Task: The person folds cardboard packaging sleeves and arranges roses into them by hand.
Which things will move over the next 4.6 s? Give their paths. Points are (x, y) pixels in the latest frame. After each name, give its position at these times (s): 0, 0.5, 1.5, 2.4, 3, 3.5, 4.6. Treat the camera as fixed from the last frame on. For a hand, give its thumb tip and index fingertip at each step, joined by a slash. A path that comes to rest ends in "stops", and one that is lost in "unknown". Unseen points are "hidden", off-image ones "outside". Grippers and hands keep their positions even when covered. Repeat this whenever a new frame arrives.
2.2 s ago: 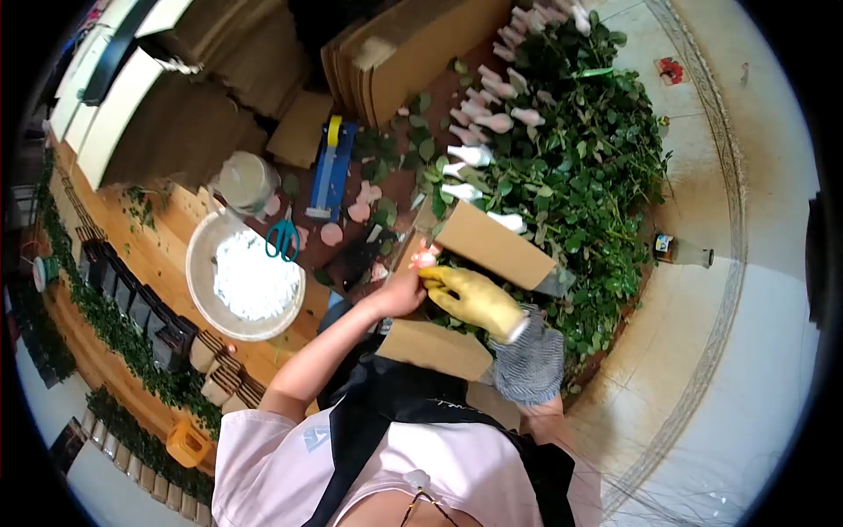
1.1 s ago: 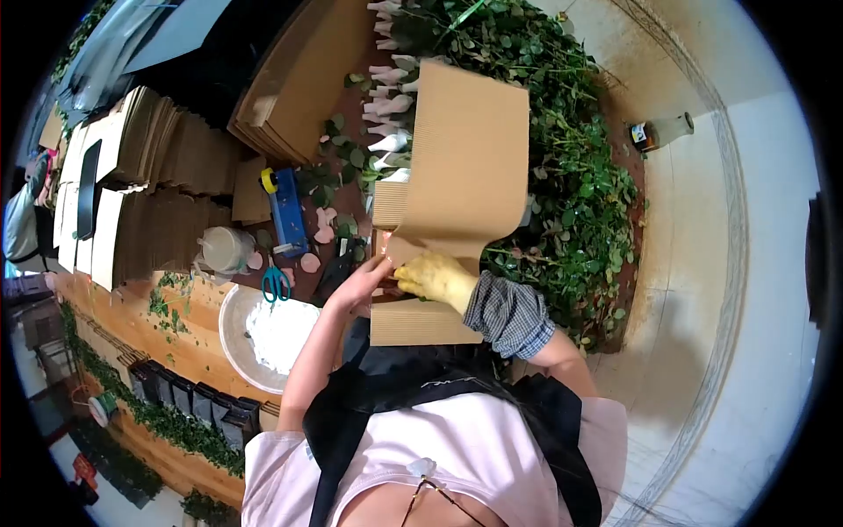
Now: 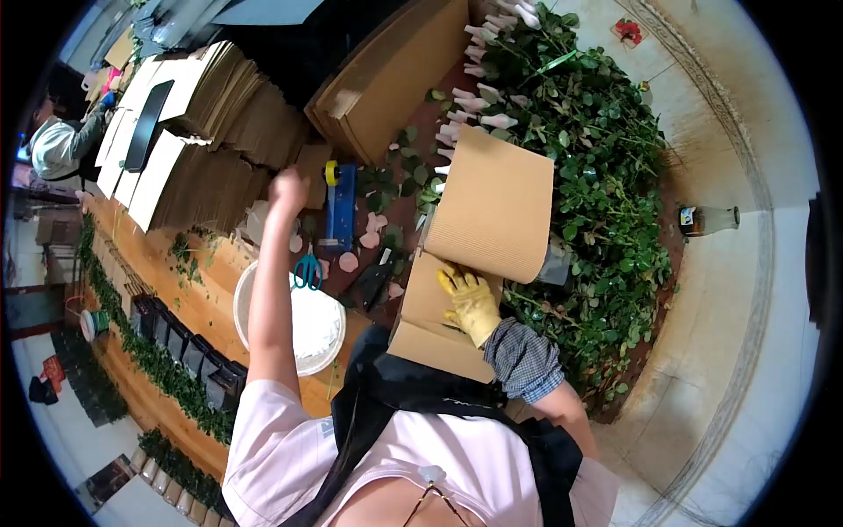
large corrugated cardboard sheet: (468, 257) (470, 261) (471, 257) (467, 249) (480, 242) (479, 247) (475, 258)
small cardboard insert: (311, 174) (278, 153) (425, 291) (422, 283) (434, 273) (431, 277) (430, 281)
leafy pink rose: hidden hidden hidden hidden (613, 204) (700, 171) (498, 334)
left hand: (307, 178)/(299, 176) (306, 188)/(261, 159) (444, 298)/(433, 298) (442, 303)/(439, 298) (450, 300)/(444, 299) (447, 302)/(448, 299) (433, 320)/(442, 310)
right hand: (446, 318)/(443, 272) (447, 316)/(440, 271) (457, 279)/(456, 276) (576, 203)/(582, 180) (604, 209)/(608, 184) (686, 252)/(693, 242) (602, 244)/(605, 238)

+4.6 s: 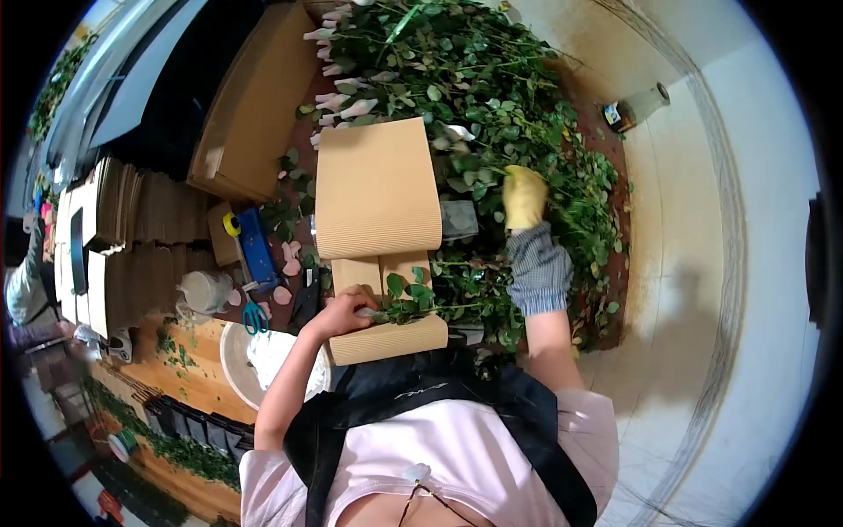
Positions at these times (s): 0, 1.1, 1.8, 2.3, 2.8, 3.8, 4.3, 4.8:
leafy pink rose: (507, 161) (442, 290) (444, 283) (443, 297) stops
leafy pink rose: hidden (554, 196) (554, 196) (554, 196) (583, 180) (441, 291) stops
leafy pink rose: hidden hidden hidden hidden (510, 169) (510, 169) (517, 174) (532, 110)
left hand: (368, 319)/(373, 306) (365, 289)/(370, 290) (369, 319)/(374, 288) (364, 311)/(369, 293) (365, 310)/(372, 292) (365, 310)/(368, 292) (366, 308)/(369, 291) (439, 494)/(486, 498)
right hand: (510, 176)/(512, 169) (479, 295)/(467, 288) (474, 303)/(468, 282) (513, 233)/(519, 212) (592, 207)/(599, 198) (474, 272)/(466, 255) (553, 210)/(556, 202) (591, 170)/(596, 155)

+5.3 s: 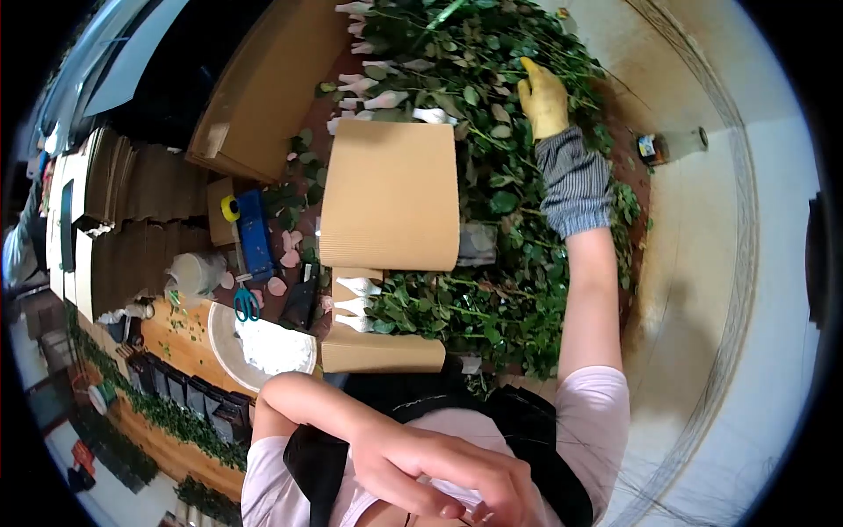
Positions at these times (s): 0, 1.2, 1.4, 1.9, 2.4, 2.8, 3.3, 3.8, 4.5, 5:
leafy pink rose: (503, 142) (503, 142) (503, 142) (503, 142) (503, 142) (503, 142) (560, 149) (455, 209) (438, 186) (438, 186)
leafy pink rose: (494, 75) (530, 145) (587, 129) (428, 282) (438, 289) (446, 285) (446, 285) (446, 285) (446, 285) hidden
leafy pink rose: hidden hidden hidden hidden hidden hidden hidden (476, 146) (468, 129) (440, 290)
left hand: (438, 513)/(480, 520) (358, 319)/(368, 304) (361, 318)/(370, 303) (364, 316)/(364, 287) (363, 316)/(366, 286) (366, 317)/(364, 285) (359, 317)/(364, 281) stops
right hand: (524, 80)/(526, 60) (522, 173)/(521, 168) (574, 171)/(577, 159) (467, 301)/(460, 289) (470, 300)/(468, 295) (503, 259)/(507, 224) (584, 182)/(590, 169) (511, 221)/(504, 212) (522, 155)/(523, 156) (520, 305)/(517, 289)

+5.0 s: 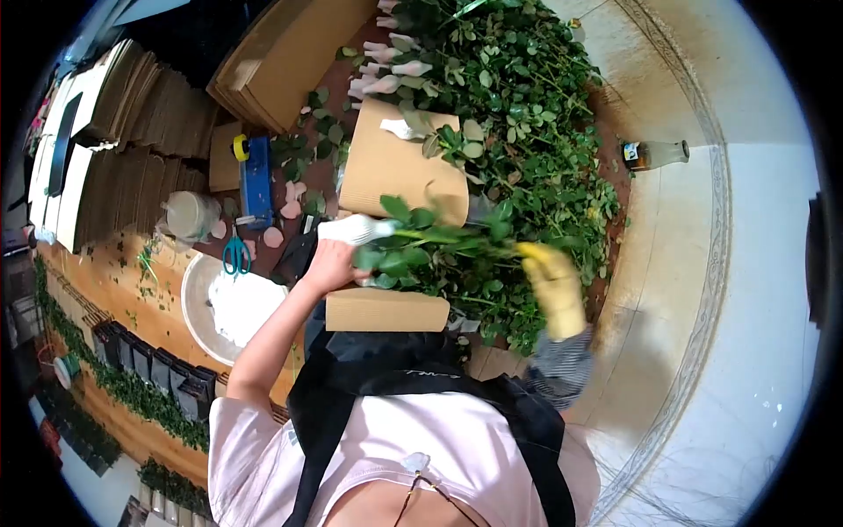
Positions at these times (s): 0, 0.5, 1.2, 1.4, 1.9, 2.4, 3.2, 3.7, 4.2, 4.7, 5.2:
leafy pink rose: (454, 240) (433, 244) hidden hidden hidden hidden hidden hidden hidden hidden hidden
bunch of white foam bud nets: hidden hidden (359, 267) (356, 269) (345, 253) (312, 246) (354, 223) (352, 253) (321, 260) (342, 233) hidden
left hand: (365, 270)/(365, 232) (361, 267)/(362, 235) (353, 274)/(341, 272) (349, 271)/(346, 271) (347, 252)/(331, 254) (320, 234)/(315, 242) (358, 226)/(347, 221) (355, 230)/(346, 231) (308, 241)/(311, 242) (353, 236)/(338, 231) (182, 316)/(180, 322)
right hand: (527, 260)/(525, 245) (479, 271)/(481, 257) (382, 284)/(390, 273) (377, 283)/(384, 273) (379, 268)/(391, 261) (375, 261)/(378, 254) (393, 239)/(405, 245) (394, 238)/(403, 238) (400, 230)/(407, 230) (397, 231)/(406, 228) (401, 252)/(400, 234)

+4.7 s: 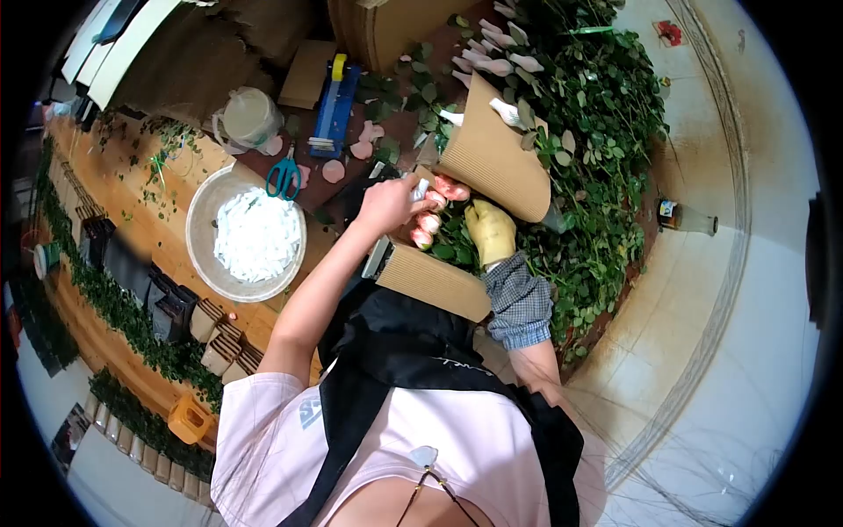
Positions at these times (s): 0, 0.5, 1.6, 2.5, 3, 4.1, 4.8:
left hand: (431, 197)/(413, 188) (197, 228)/(190, 234) (407, 212)/(410, 207) (420, 238)/(420, 224) (426, 197)/(419, 173) (433, 206)/(427, 188) (442, 242)/(436, 229)
right hand: (468, 207)/(474, 207) (475, 229)/(477, 211) (429, 239)/(437, 231) (457, 221)/(463, 211) (447, 221)/(459, 215) (456, 204)/(455, 191) (445, 206)/(451, 203)

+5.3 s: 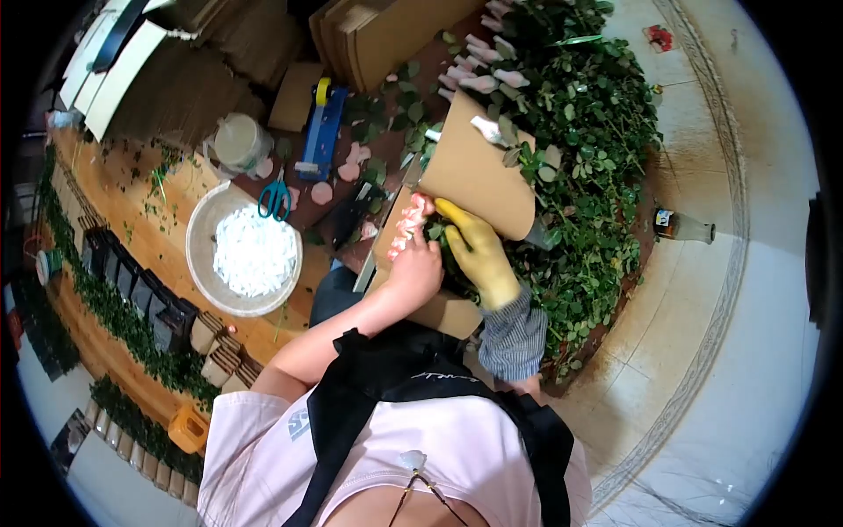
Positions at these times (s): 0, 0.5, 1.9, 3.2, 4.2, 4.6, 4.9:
large corrugated cardboard sheet: (468, 195) (497, 191) (439, 265) (438, 224) (444, 234) stops
small cardboard insert: (295, 97) (295, 97) (297, 86) hidden (428, 227) (427, 228) (426, 221)
left hand: (432, 263)/(423, 252) (436, 262)/(419, 251) (295, 104)/(276, 75) (413, 323)/(421, 302) (424, 261)/(420, 244) (429, 260)/(421, 251) (426, 268)/(425, 247)
right hand: (453, 227)/(454, 202) (601, 248)/(614, 212) (433, 267)/(434, 227) (410, 262)/(424, 217) (568, 127)/(566, 120) (604, 154)/(602, 138) (623, 250)/(625, 227)

